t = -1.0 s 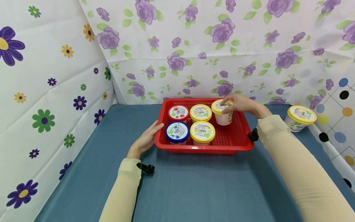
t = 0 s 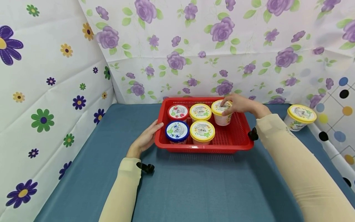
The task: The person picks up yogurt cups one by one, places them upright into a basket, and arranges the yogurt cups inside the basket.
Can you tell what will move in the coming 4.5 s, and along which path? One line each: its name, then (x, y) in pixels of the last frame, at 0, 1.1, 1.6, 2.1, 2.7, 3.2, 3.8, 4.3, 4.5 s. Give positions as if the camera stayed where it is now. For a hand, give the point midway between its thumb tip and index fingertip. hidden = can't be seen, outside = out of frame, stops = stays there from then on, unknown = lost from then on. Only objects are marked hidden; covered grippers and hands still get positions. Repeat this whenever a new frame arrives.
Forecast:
right hand: (218, 111) (217, 115) (217, 116) (218, 112) (223, 107) (231, 104) (240, 106) (252, 106) (257, 105)

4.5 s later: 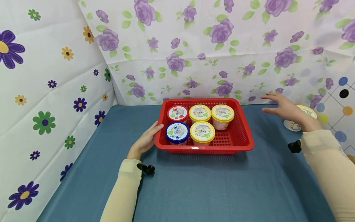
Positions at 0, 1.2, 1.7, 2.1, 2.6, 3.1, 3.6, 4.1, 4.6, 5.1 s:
yogurt cup with yellow lid: (300, 118) (300, 118) (300, 118) (297, 117) (298, 117) (298, 117) (297, 117) (297, 116) (295, 114) (289, 113)
right hand: (257, 105) (282, 109) (289, 111) (291, 112) (293, 112) (294, 112) (294, 112) (294, 111) (291, 109) (283, 108)

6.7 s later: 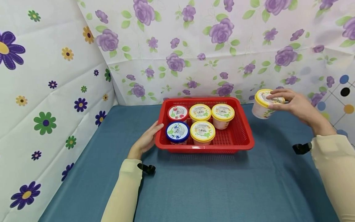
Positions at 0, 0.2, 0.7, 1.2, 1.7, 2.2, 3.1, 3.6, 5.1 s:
yogurt cup with yellow lid: (266, 104) (264, 103) (255, 101) (247, 104) (239, 108) (232, 112) (227, 118) (227, 123) (228, 137)
right hand: (264, 101) (263, 100) (256, 98) (248, 100) (240, 104) (232, 109) (226, 115) (223, 120) (224, 133)

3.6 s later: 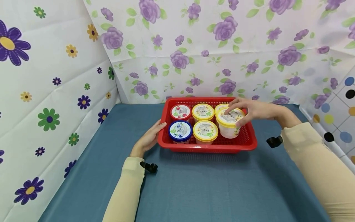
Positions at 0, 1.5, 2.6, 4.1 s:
yogurt cup with yellow lid: (230, 122) (231, 136) stops
right hand: (227, 119) (227, 132) (224, 135) (222, 134)

